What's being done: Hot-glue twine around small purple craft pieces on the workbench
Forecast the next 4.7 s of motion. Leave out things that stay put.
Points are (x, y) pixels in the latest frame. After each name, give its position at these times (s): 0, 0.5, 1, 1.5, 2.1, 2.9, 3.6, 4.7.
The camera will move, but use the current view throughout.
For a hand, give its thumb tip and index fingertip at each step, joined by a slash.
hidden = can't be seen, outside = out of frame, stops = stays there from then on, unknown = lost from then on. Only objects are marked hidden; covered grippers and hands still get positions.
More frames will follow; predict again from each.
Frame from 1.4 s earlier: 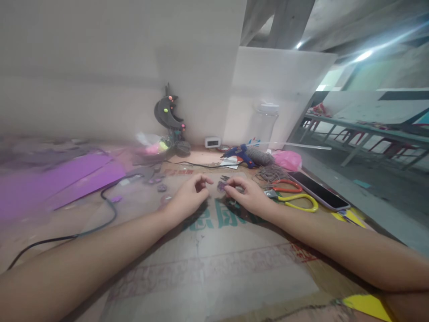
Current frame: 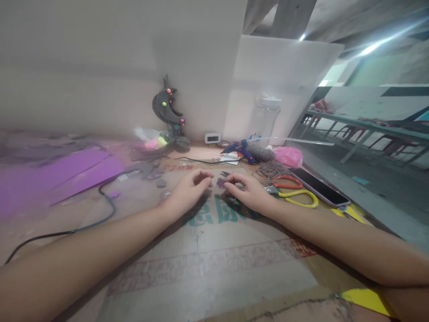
left hand: (211, 179)/(213, 178) (212, 176)/(212, 186) (219, 185)/(219, 189) (218, 184)/(215, 190) (218, 185)/(215, 192) (219, 185)/(216, 190) (220, 186)/(216, 191) (219, 184)/(220, 185)

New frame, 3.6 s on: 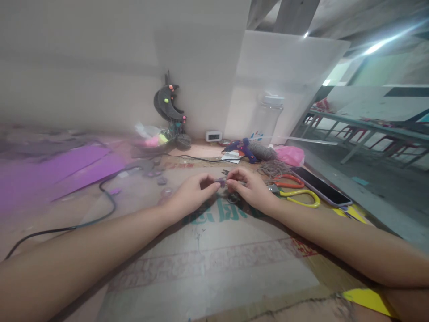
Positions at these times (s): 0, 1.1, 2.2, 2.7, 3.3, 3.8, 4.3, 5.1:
blue hot glue gun: (241, 147) (241, 147) (241, 147) (241, 147) (240, 146) (251, 148) (258, 167) (247, 189)
left hand: (221, 184)/(217, 189) (221, 182)/(222, 183) (222, 185)/(221, 187) (220, 184)/(217, 188) (219, 184)/(219, 188) (218, 183)/(218, 179) (219, 184)/(220, 180) (219, 185)/(220, 182)
right hand: (227, 181)/(228, 181) (227, 182)/(226, 186) (227, 182)/(227, 184) (252, 154)/(255, 153) (240, 154)/(242, 152) (247, 157)/(249, 166) (248, 174)/(249, 180) (236, 204)/(231, 203)

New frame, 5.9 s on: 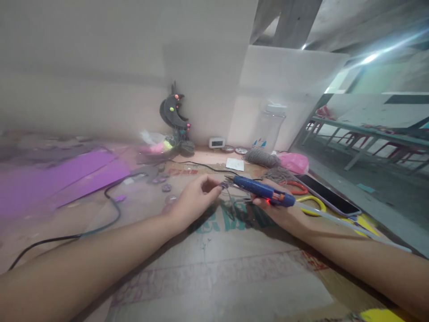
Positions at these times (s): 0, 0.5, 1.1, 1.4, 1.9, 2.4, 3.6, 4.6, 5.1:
blue hot glue gun: (263, 191) (258, 195) (255, 195) (260, 193) (258, 193) stops
left hand: (223, 187)/(220, 187) (219, 186)/(219, 181) (220, 187)/(219, 183) (220, 187)/(220, 185) (220, 188)/(218, 184) (218, 188)/(219, 184) (218, 188)/(220, 183) (217, 186)/(218, 180) (216, 183)/(215, 178)

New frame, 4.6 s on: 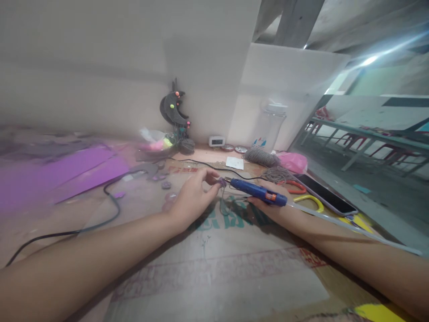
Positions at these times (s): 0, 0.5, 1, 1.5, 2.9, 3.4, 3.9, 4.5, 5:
small purple craft piece with twine: (222, 182) (220, 181) (221, 183) (224, 184) (227, 189) stops
blue hot glue gun: (257, 191) (255, 191) (263, 162) (251, 150) (250, 155) stops
left hand: (218, 184)/(218, 178) (216, 181)/(215, 176) (220, 184)/(223, 182) (222, 187)/(222, 189) (224, 192)/(223, 195) (225, 196)/(225, 199) (224, 196)/(224, 198) (224, 196)/(224, 199) (224, 192)/(223, 196)
right hand: (248, 197)/(254, 197) (247, 197)/(253, 196) (258, 169)/(255, 171) (247, 154)/(250, 157) (236, 189)/(233, 191) (236, 187)/(234, 185) (236, 184)/(233, 174) (237, 189)/(232, 174) (234, 192)/(233, 187)

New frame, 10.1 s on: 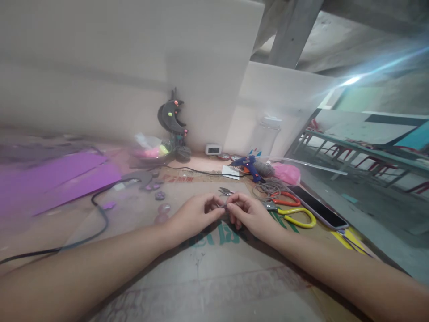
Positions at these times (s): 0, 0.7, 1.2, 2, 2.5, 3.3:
right hand: (226, 205)/(227, 208) (225, 204)/(226, 206) (225, 203)/(227, 204) (226, 201)/(229, 203) (230, 197)/(226, 198) (229, 198)/(226, 208)

